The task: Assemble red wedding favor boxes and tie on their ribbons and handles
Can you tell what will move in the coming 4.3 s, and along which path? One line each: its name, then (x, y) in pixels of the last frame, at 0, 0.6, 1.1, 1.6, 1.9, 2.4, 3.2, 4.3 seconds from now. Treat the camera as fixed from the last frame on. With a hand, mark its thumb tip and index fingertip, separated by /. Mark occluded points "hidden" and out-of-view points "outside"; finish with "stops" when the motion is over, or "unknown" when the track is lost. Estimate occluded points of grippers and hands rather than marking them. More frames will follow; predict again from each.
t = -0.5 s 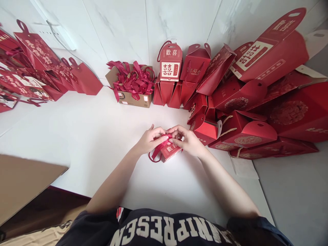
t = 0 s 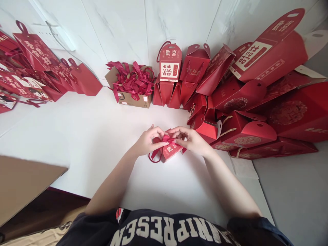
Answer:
small red favor box with ribbon: (171, 148) (168, 146) (167, 146) (164, 146) (162, 148) (162, 151) (164, 144) (163, 143)
left hand: (166, 143)/(162, 139) (160, 145)/(152, 149) (161, 142)/(153, 149) (156, 138)/(150, 145) (152, 148)/(149, 154) (166, 142)/(165, 146) (164, 139)/(167, 135) (166, 135)/(164, 141)
right hand: (175, 141)/(170, 134) (178, 143)/(183, 145) (176, 145)/(178, 143) (175, 140)/(173, 137) (173, 143)/(173, 140) (172, 141)/(172, 139) (177, 140)/(177, 144) (166, 141)/(170, 140)

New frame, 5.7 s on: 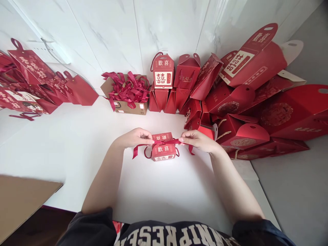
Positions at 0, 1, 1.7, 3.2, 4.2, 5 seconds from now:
small red favor box with ribbon: (163, 148) (165, 151) (168, 153) (165, 152) (161, 152) (161, 152)
left hand: (154, 143)/(152, 146) (164, 136)/(163, 140) (165, 139)/(166, 142) (166, 145)/(168, 147) (164, 148)/(166, 147) (163, 142)/(161, 142)
right hand: (180, 140)/(183, 146) (176, 142)/(172, 145) (175, 137)/(172, 140) (171, 140)/(176, 145) (166, 143)/(157, 144) (165, 140)/(164, 143)

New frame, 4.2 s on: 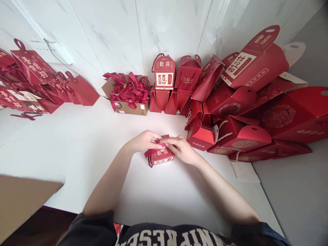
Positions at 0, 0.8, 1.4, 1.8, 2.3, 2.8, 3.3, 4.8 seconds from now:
left hand: (165, 148)/(166, 147) (164, 143)/(161, 143) (163, 141)/(159, 143) (163, 140)/(159, 143) (164, 149)/(162, 142) (160, 146)/(162, 142) (154, 147)/(146, 151) (161, 148)/(164, 144)
right hand: (167, 144)/(158, 145) (166, 141)/(164, 144) (166, 144)/(164, 144) (167, 146)/(163, 146) (169, 147)/(162, 149) (173, 138)/(171, 138) (169, 147)/(175, 152) (170, 148)/(165, 147)

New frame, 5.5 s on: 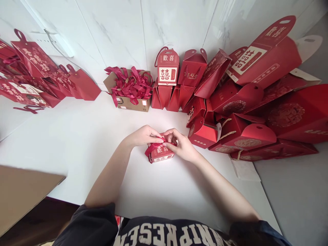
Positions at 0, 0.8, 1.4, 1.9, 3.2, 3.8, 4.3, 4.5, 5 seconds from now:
left hand: (164, 142)/(163, 144) (164, 143)/(159, 141) (163, 142)/(159, 142) (163, 140)/(160, 141) (159, 145)/(163, 145) (157, 143)/(161, 144) (156, 143)/(156, 141) (153, 143)/(152, 144) (155, 142)/(155, 146)
right hand: (165, 143)/(163, 138) (163, 144)/(163, 140) (164, 144)/(163, 137) (165, 145)/(165, 144) (166, 144)/(165, 144) (166, 142)/(164, 143) stops

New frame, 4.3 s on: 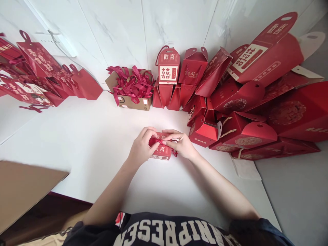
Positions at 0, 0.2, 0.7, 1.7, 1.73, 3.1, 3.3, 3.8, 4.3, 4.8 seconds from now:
left hand: (156, 141)/(157, 138) (153, 141)/(152, 142) (155, 140)/(155, 144) (153, 149)/(158, 150) (153, 151)/(159, 153) (148, 144)/(156, 139) (151, 143)/(156, 138) (154, 144)/(159, 144) (152, 143)/(156, 143) (152, 145)/(157, 145)
right hand: (163, 142)/(162, 141) (163, 142)/(162, 141) (164, 141)/(163, 142) (170, 137)/(167, 137) (170, 136)/(167, 136) (167, 140)/(167, 142) (166, 143)/(168, 144) (166, 145)/(168, 148) (168, 139)/(170, 145) (167, 138)/(171, 146)

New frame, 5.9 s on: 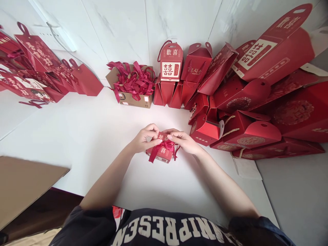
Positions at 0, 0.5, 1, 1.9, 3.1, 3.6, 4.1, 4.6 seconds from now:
left hand: (161, 141)/(155, 145) (157, 139)/(148, 144) (156, 143)/(153, 147) (156, 137)/(144, 142) (155, 135)/(148, 144) (151, 133)/(147, 142) stops
right hand: (169, 137)/(168, 145) (167, 139)/(167, 146) (168, 141)/(167, 149) (168, 139)/(169, 147) (174, 130)/(172, 131) (173, 134)/(176, 133) (172, 138)/(174, 136) (174, 139)/(175, 136)

